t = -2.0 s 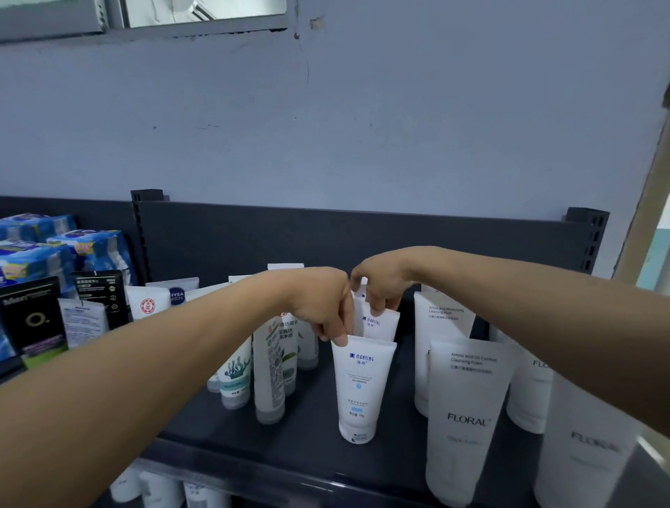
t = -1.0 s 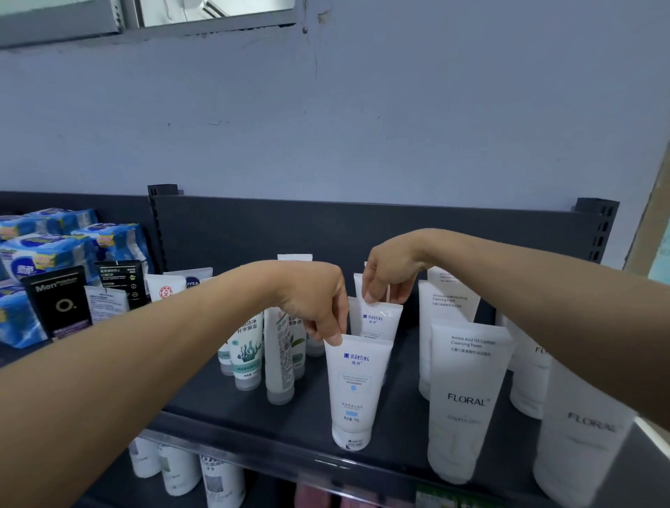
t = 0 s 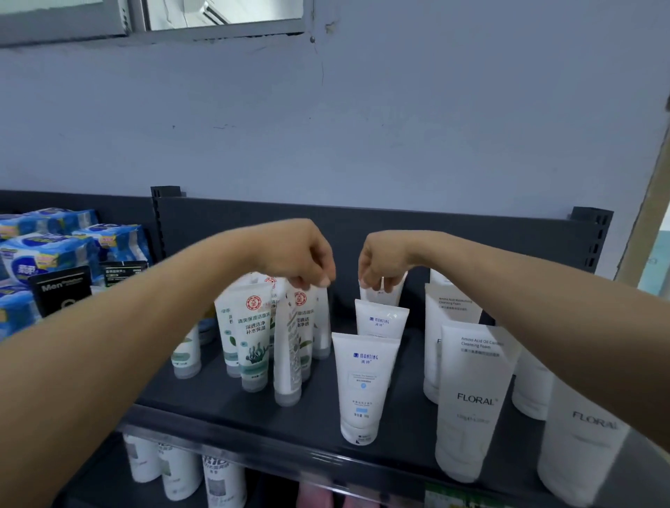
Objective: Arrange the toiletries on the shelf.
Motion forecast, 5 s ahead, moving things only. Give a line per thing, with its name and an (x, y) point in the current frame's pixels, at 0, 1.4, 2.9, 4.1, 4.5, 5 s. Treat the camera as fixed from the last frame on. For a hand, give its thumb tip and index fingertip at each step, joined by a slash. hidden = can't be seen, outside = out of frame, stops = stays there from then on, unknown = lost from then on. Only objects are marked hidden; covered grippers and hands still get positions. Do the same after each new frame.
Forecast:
white cleanser tube with red seal: (319, 319) (298, 277) (277, 250) stops
white cleanser tube with red seal: hidden (340, 280) (309, 252) stops
green tea cleanser tube: hidden (277, 294) (262, 283) (265, 275) (255, 267) (240, 270)
green tea cleanser tube: (304, 330) (304, 330) (306, 313) (324, 296) (315, 300) (315, 300)
left hand: (330, 281)/(333, 282) (293, 261)/(294, 260) (275, 281)/(278, 278) (280, 268)/(283, 264) (281, 250)/(276, 248) (243, 291)/(243, 286)
right hand: (361, 282)/(363, 285) (342, 251)/(344, 254) (304, 280)/(301, 280) (319, 267)/(329, 263) (292, 269)/(294, 268) (276, 279)/(260, 288)

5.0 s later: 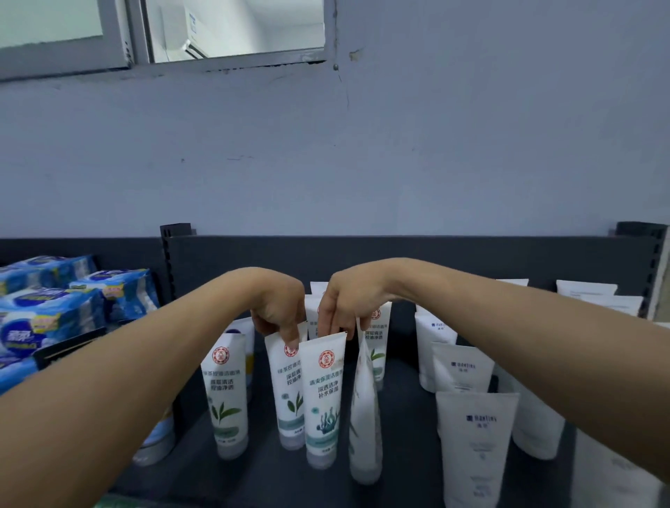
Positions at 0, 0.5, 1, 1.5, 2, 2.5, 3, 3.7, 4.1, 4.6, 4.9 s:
green tea cleanser tube: (288, 385) (293, 376) (307, 371) (308, 371) (302, 363) (302, 363) (302, 363) (302, 363) (302, 363) (302, 363) (301, 335)
cleanser tube with seaweed print: (322, 398) (347, 362) (370, 353) (376, 354) (381, 378) (381, 378) (381, 378) (381, 378) (381, 378) (381, 378) (367, 339)
green tea cleanser tube: (226, 394) (226, 394) (226, 394) (226, 394) (224, 393) (265, 428) (283, 428) (292, 423) (284, 421) stops
green tea cleanser tube: (365, 411) (365, 411) (365, 411) (365, 411) (354, 410) (358, 415) (361, 417) (369, 420) (373, 430) stops
left hand: (298, 344)/(295, 337) (301, 330)/(303, 329) (312, 331)/(318, 327) (309, 330)/(315, 319) (237, 349)/(236, 340) (277, 363)/(275, 361) (286, 376)/(285, 374) (304, 374)/(306, 363) (291, 381)/(298, 358) (293, 309)/(292, 304) (303, 335)/(306, 312)
right hand: (339, 327)/(320, 339) (354, 326)/(371, 326) (376, 324)/(381, 322) (370, 308)/(358, 309) (352, 359)/(333, 352) (368, 362)/(377, 359) (363, 342)/(368, 363) (381, 363)/(370, 364) (383, 374)/(370, 375) (374, 315)/(375, 300) (374, 328)/(375, 317)

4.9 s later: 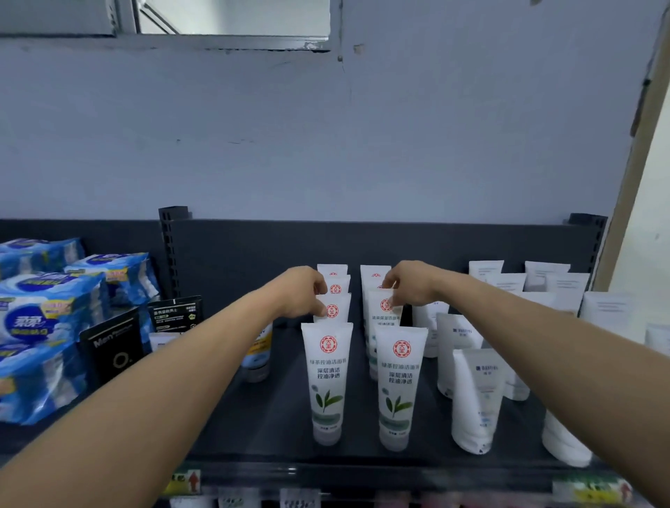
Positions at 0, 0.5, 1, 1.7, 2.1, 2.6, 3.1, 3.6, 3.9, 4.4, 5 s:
cleanser tube with seaweed print: (383, 312) (385, 315) (365, 367) stops
white and yellow Nivea tube: (258, 349) (258, 349) (258, 349) (258, 349) (255, 340) (257, 338) (258, 329) (256, 327) stops
white and yellow Nivea tube: (163, 340) (163, 340) (163, 340) (163, 340) (186, 381) (204, 366) (233, 385) (235, 388) stops
black tube with green and purple label: (114, 351) (114, 351) (114, 351) (114, 351) (114, 351) (114, 351) (114, 351) (114, 351) (114, 351) (96, 381) (83, 387)
black tube with green and red label: (176, 317) (176, 317) (176, 317) (176, 317) (176, 317) (176, 317) (176, 317) (176, 317) (176, 317) (177, 347) (171, 338)
left hand: (328, 310)/(325, 291) (325, 313)/(323, 310) (326, 312)/(327, 299) (221, 316)/(214, 312) (193, 327)/(206, 327) (201, 343)/(202, 344) (219, 349)/(230, 343) (214, 359)/(228, 355) (211, 353)/(224, 341) (121, 342)/(111, 344) (109, 319)/(133, 303)
right hand: (389, 303)/(386, 294) (389, 311)/(387, 304) (383, 271)/(375, 279) (259, 291)/(259, 287) (253, 304)/(247, 299) (257, 306)/(270, 303) (250, 307)/(255, 306) (255, 309)/(257, 305) (223, 299)/(230, 294) (174, 314)/(186, 308) (177, 290)/(175, 295)

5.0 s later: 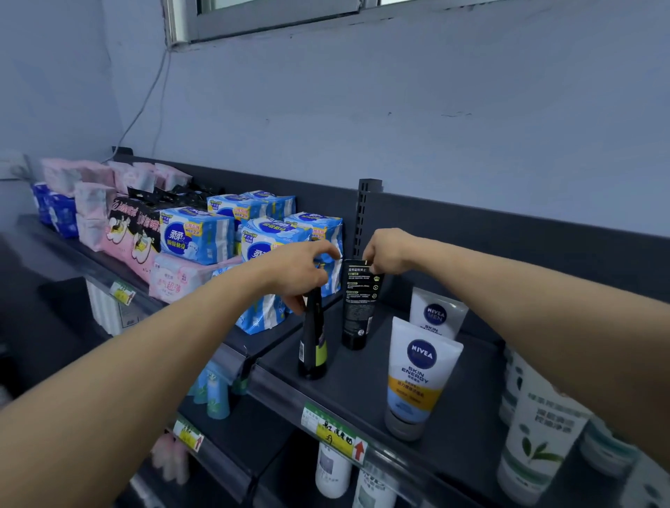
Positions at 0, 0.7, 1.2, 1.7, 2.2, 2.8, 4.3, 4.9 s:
black tube with green and purple label: (313, 330) (321, 324) (323, 321) (324, 326) stops
left hand: (321, 272)/(339, 263) (341, 267)/(323, 276) (310, 282)/(334, 274) (310, 286)/(325, 287) (317, 287)/(330, 286) (319, 293)/(333, 285) (351, 276)/(361, 268) (327, 284)/(338, 281)
right hand: (372, 260)/(367, 264) (378, 272)/(360, 266) (384, 273)/(373, 273) (367, 269)/(359, 274) (364, 279)/(370, 276) (405, 269)/(419, 270) (394, 263)/(398, 259) (376, 267)/(374, 266)

